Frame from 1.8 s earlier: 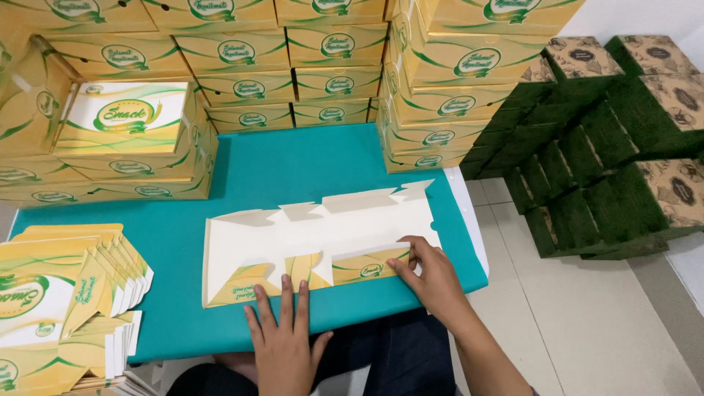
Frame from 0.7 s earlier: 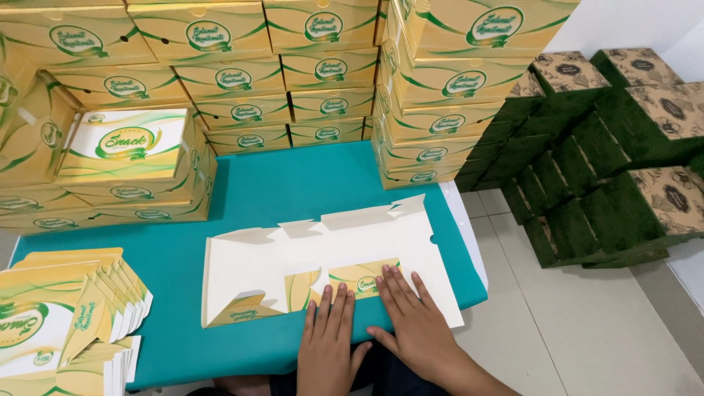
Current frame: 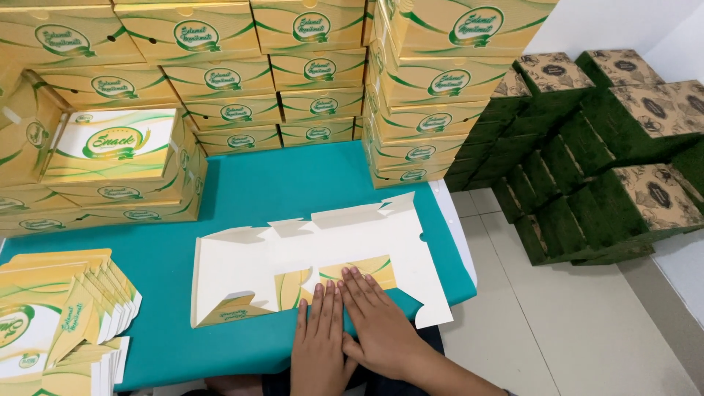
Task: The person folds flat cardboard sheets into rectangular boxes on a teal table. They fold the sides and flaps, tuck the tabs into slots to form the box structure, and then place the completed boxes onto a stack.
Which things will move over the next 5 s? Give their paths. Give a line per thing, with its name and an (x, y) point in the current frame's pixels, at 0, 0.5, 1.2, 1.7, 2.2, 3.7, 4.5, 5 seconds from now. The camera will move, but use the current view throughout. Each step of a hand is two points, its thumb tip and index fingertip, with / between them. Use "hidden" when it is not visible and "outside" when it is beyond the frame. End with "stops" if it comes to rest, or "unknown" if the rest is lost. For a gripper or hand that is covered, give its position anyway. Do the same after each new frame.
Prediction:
yellow and white snack box: (315, 264) (313, 264) (314, 264) (312, 264) (312, 263) (294, 265) stops
left hand: (359, 338)/(339, 289) (369, 339)/(349, 287) (425, 337)/(406, 278) (419, 327)/(406, 278) (418, 340)/(398, 277) (353, 287)/(359, 276) (352, 289)/(352, 292) (344, 291)/(362, 277)
right hand: (337, 332)/(335, 280) (403, 328)/(399, 278) (402, 290)/(398, 258) (401, 308)/(411, 266) (404, 300)/(409, 260) (374, 285)/(372, 271) (361, 288)/(373, 287) (384, 283)/(378, 277)

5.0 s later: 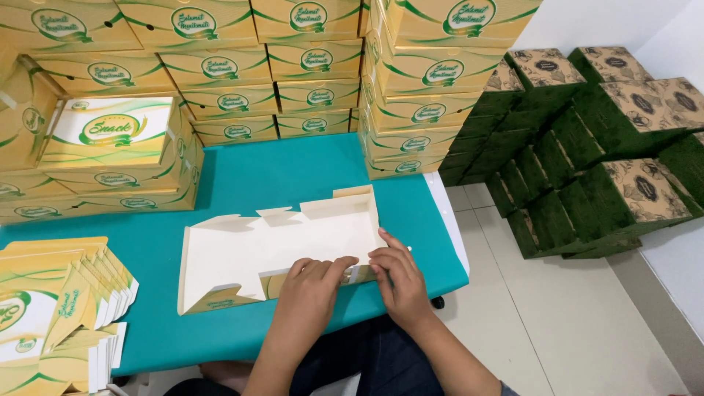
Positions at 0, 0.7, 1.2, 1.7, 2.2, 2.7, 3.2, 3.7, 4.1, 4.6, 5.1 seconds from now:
yellow and white snack box: (286, 249) (286, 249) (288, 248) (286, 248) (295, 234) (311, 229) (325, 224) (305, 230) (281, 214) (272, 215) (296, 209)
left hand: (337, 276)/(354, 261) (336, 274)/(349, 261) (345, 270)/(348, 268) (282, 294)/(253, 269) (307, 285)/(310, 263) (321, 281)/(329, 258) (341, 281)/(345, 258) (296, 281)/(302, 275) (303, 277)/(286, 250) (311, 286)/(307, 277) (279, 290)/(277, 281)
right hand: (375, 267)/(370, 262) (369, 263)/(366, 262) (360, 267)/(362, 265) (351, 274)/(358, 268) (351, 273)/(357, 269) (352, 275)/(357, 270) (352, 275)/(358, 272) (388, 238)/(382, 213) (358, 273)/(349, 258) (347, 261)/(335, 259) (320, 236)/(315, 195)

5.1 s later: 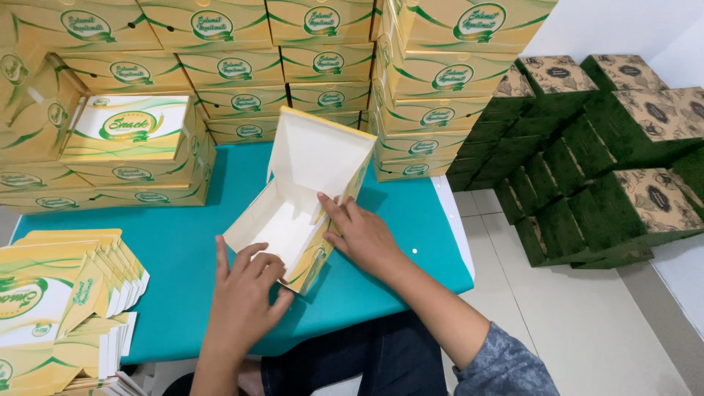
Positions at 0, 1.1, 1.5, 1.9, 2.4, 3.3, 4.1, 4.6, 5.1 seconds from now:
yellow and white snack box: (303, 207) (312, 197) (316, 196) (310, 196) (306, 198) (306, 196) (306, 210) (324, 213) (324, 225)
left hand: (284, 286)/(282, 277) (295, 252)/(295, 242) (304, 247)/(302, 239) (305, 248)/(301, 237) (294, 245)/(283, 238) (313, 245)/(301, 241) (225, 226)/(227, 214) (271, 217)/(256, 187) (287, 219)/(270, 179)
right hand: (325, 235)/(321, 195) (327, 232)/(332, 224) (328, 235)/(312, 220) (322, 241)/(316, 236) (321, 242)/(315, 239) (315, 244)/(314, 240) (351, 225)/(342, 234) (360, 185)/(370, 152) (365, 213)/(370, 172)

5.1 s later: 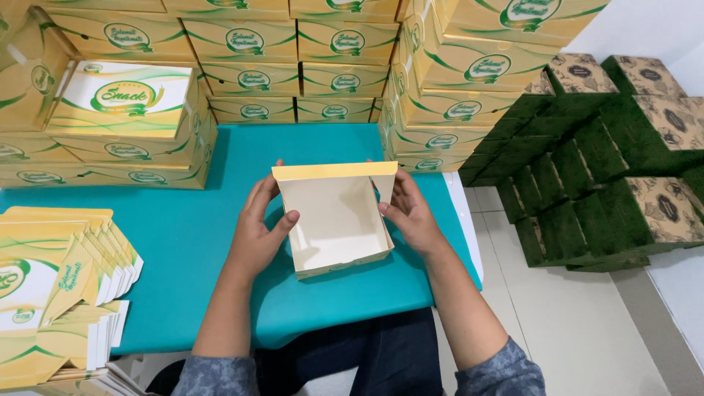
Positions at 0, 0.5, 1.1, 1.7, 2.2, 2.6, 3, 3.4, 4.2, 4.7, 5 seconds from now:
yellow and white snack box: (336, 218) (335, 219) (337, 225) (336, 226) (330, 207) (330, 206) (330, 205) (329, 191) stops
left hand: (299, 211)/(281, 166) (299, 213)/(279, 165) (297, 218)/(281, 168) (295, 219)/(281, 173) (284, 209)/(274, 171) (285, 224)/(284, 185) (288, 230)/(283, 193) (289, 223)/(292, 212) (290, 221)/(292, 217) (287, 233)/(290, 225) (287, 231)/(286, 215)
right hand: (378, 207)/(386, 164) (377, 208)/(384, 169) (377, 215)/(379, 174) (377, 215)/(379, 174) (369, 209)/(378, 170) (373, 210)/(377, 176) (383, 219)/(374, 199) (378, 213)/(372, 202) (379, 212)/(373, 206) (372, 218)/(371, 211) (359, 224)/(365, 183)

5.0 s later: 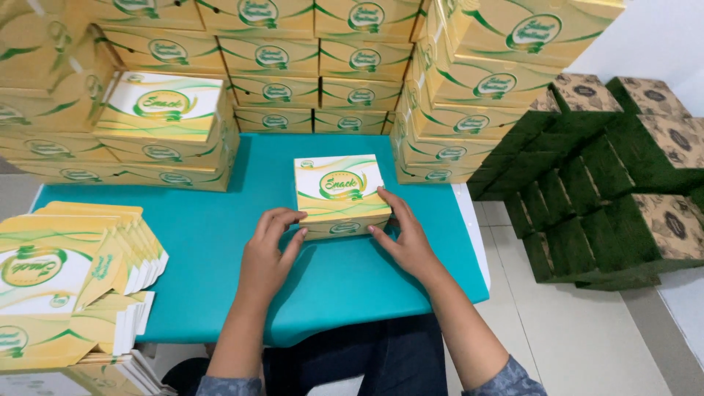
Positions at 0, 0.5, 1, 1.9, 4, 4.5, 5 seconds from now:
yellow and white snack box: (341, 195) (305, 186) (171, 85) (146, 73) stops
flat yellow and white cardboard sheet: (36, 271) (36, 271) (36, 271) (36, 271) hidden (366, 266) (325, 230)
left hand: (304, 231)/(304, 216) (235, 232)/(230, 208) (289, 271)/(286, 258) (36, 385)/outside unknown
right hand: (370, 228)/(377, 189) (333, 223)/(342, 196) (221, 137)/(182, 93) (362, 248)/(374, 210) (372, 235)/(380, 201) (418, 219)/(409, 232) (382, 296)/(373, 259)

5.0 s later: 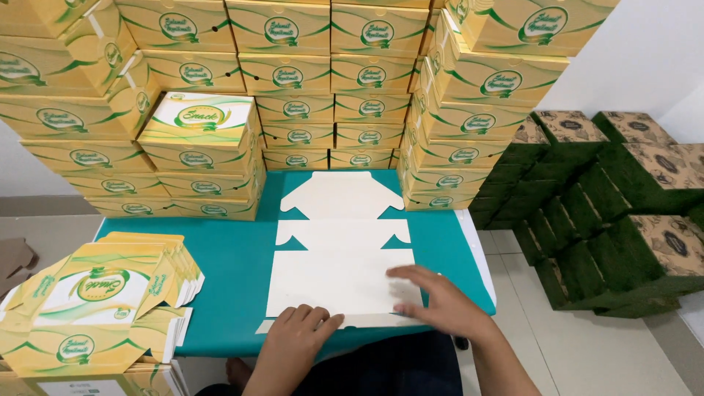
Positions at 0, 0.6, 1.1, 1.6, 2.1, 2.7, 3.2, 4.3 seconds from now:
flat yellow and white cardboard sheet: (341, 253) (345, 246) (346, 244) (347, 242) (348, 241) (344, 235) (349, 245) (349, 246)
left hand: (320, 334)/(341, 317) (355, 316)/(341, 275) (341, 316)/(338, 274) (332, 316)/(332, 277) (334, 307)/(334, 291) (330, 247)/(325, 227) (333, 242)/(328, 225) (320, 308)/(318, 273)
right hand: (392, 306)/(384, 275) (384, 275)/(377, 257) (346, 336)/(350, 281) (342, 323)/(342, 281) (375, 309)/(361, 290) (349, 233)/(346, 223) (337, 234)/(342, 224) (323, 310)/(325, 272)

